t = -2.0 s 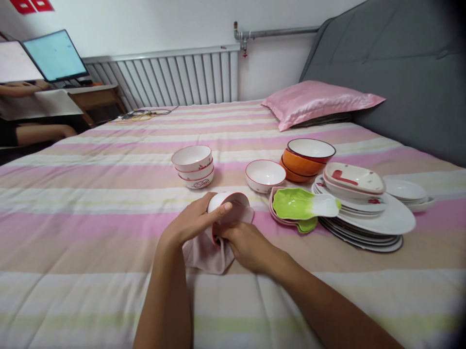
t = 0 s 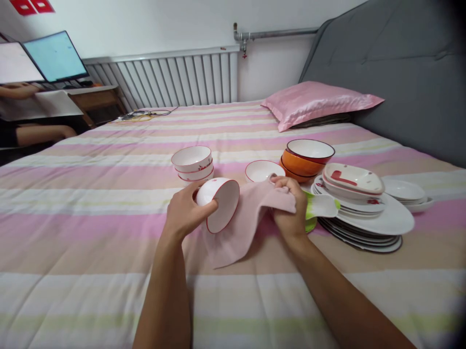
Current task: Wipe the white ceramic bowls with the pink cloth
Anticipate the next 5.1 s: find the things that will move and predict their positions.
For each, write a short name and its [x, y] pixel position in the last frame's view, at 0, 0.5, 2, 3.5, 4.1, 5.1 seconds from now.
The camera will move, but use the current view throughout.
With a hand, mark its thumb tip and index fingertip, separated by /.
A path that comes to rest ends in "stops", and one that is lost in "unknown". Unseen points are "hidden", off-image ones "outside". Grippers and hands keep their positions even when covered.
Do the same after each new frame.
white bowl with red rim: [220, 204] [235, 212] [225, 212] [222, 213] [226, 213] [232, 208]
pink cloth: [248, 217] [268, 206] [244, 231] [238, 234] [239, 240] [244, 235]
left hand: [215, 201]/[214, 182] [227, 229]/[237, 195] [227, 239]/[230, 196] [231, 235]/[226, 188] [239, 231]/[230, 184] [237, 220]/[236, 180]
right hand: [273, 190]/[274, 191] [279, 185]/[282, 186] [243, 198]/[231, 189] [239, 216]/[224, 194] [237, 218]/[224, 195] [245, 209]/[234, 190]

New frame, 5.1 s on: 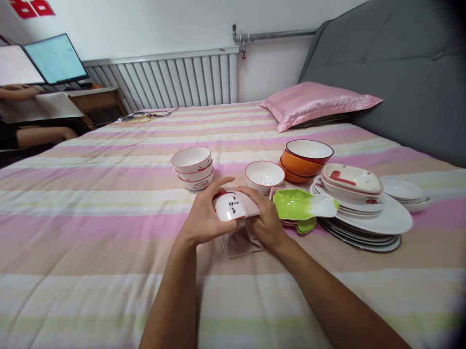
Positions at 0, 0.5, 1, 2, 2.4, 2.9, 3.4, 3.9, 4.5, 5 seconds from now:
white bowl with red rim: [232, 208] [232, 207] [232, 208] [235, 208] [237, 206] [239, 204] [240, 202] [242, 201] [235, 212] [232, 214]
left hand: [237, 221]/[236, 180] [239, 220]/[237, 179] [235, 222]/[238, 181] [239, 221]/[239, 179] [240, 218]/[237, 175] [244, 213]/[234, 173] [245, 210]/[233, 172] [243, 206]/[231, 173] [246, 219]/[240, 183] [238, 218]/[241, 190]
right hand: [245, 210]/[233, 190] [247, 208]/[236, 189] [249, 207]/[240, 187] [250, 209]/[241, 190] [251, 205]/[244, 187] [253, 199]/[246, 182] [253, 195]/[247, 182] [252, 192]/[250, 191] [252, 206]/[240, 191] [248, 217]/[233, 193]

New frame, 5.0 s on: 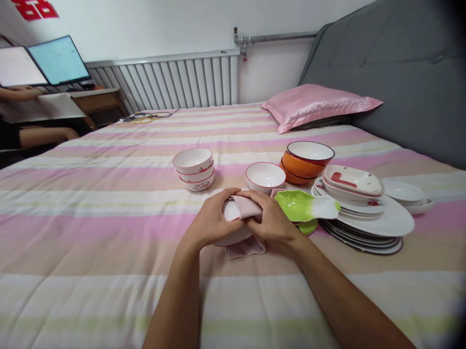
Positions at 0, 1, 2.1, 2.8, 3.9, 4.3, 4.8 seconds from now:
left hand: [240, 220]/[243, 191] [240, 224]/[235, 188] [242, 221]/[238, 179] [242, 220]/[236, 178] [254, 221]/[237, 180] [257, 219]/[237, 179] [257, 216]/[234, 178]
right hand: [249, 218]/[234, 194] [255, 215]/[233, 199] [257, 213]/[239, 195] [259, 213]/[240, 193] [247, 211]/[232, 198] [248, 211]/[235, 197] [254, 208]/[240, 192]

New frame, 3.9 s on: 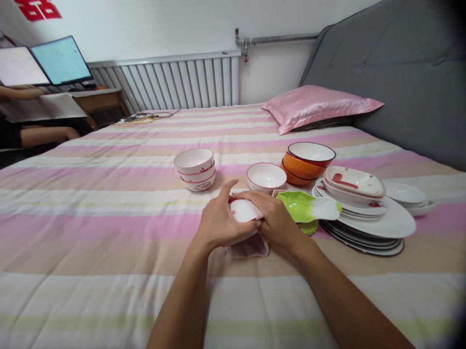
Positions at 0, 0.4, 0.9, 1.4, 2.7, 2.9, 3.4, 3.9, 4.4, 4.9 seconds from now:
white bowl with red rim: [243, 213] [244, 212] [243, 210] [243, 208] [244, 206] [241, 214] [235, 218] stops
left hand: [255, 221]/[239, 181] [259, 219]/[238, 180] [259, 216]/[236, 178] [253, 208]/[232, 177] [253, 216]/[239, 178] [260, 235]/[245, 180] [244, 238]/[236, 181] [238, 243]/[230, 183] stops
right hand: [249, 212]/[233, 198] [249, 212]/[237, 197] [256, 208]/[242, 193] [260, 200]/[246, 184] [259, 202]/[249, 186] [248, 210]/[237, 195] [243, 217]/[230, 200] [245, 218]/[230, 197] [253, 220]/[233, 198] [253, 221]/[233, 198]

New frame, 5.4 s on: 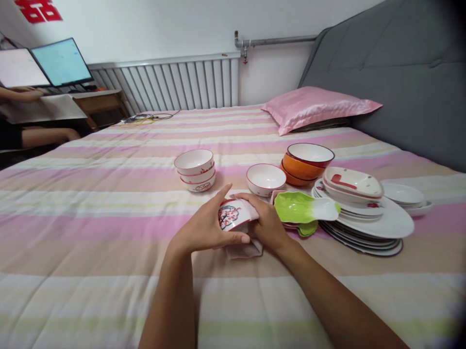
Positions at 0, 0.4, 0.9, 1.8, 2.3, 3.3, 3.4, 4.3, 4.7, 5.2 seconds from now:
white bowl with red rim: [234, 217] [234, 218] [243, 213] [238, 215] stops
left hand: [249, 241]/[233, 183] [250, 237]/[233, 187] [248, 229]/[244, 180] [254, 239]/[234, 182] [251, 239]/[232, 183] [247, 239]/[231, 185] [248, 239]/[231, 185] [242, 229]/[236, 187] [253, 235]/[241, 184] [248, 238]/[236, 185]
right hand: [246, 216]/[235, 197] [243, 219]/[231, 200] [254, 209]/[246, 191] [250, 216]/[239, 194] [251, 214]/[238, 198] [253, 216]/[238, 199] [253, 216]/[238, 199] [247, 218]/[234, 200] [248, 211]/[235, 200] [248, 215]/[234, 198]

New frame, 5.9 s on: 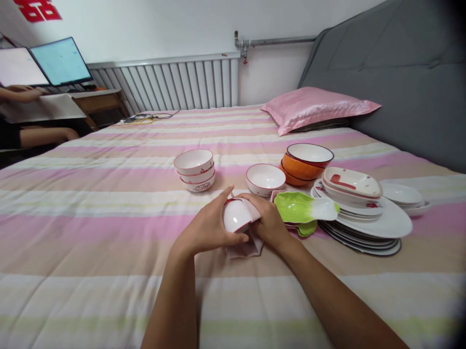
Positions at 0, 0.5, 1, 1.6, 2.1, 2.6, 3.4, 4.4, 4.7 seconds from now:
white bowl with red rim: [237, 216] [238, 217] [237, 217] [241, 213] [241, 211] stops
left hand: [248, 239]/[234, 186] [259, 237]/[236, 184] [246, 230]/[235, 185] [248, 227]/[239, 180] [247, 224]/[240, 179] [248, 221]/[236, 177] [249, 214]/[232, 175] [247, 208]/[229, 174] [252, 219]/[235, 179]
right hand: [252, 217]/[236, 198] [240, 217]/[235, 200] [244, 217]/[233, 200] [249, 214]/[238, 196] [253, 212]/[242, 194] [254, 209]/[243, 193] [253, 200]/[245, 189] [252, 199]/[248, 198] [255, 205]/[246, 192]

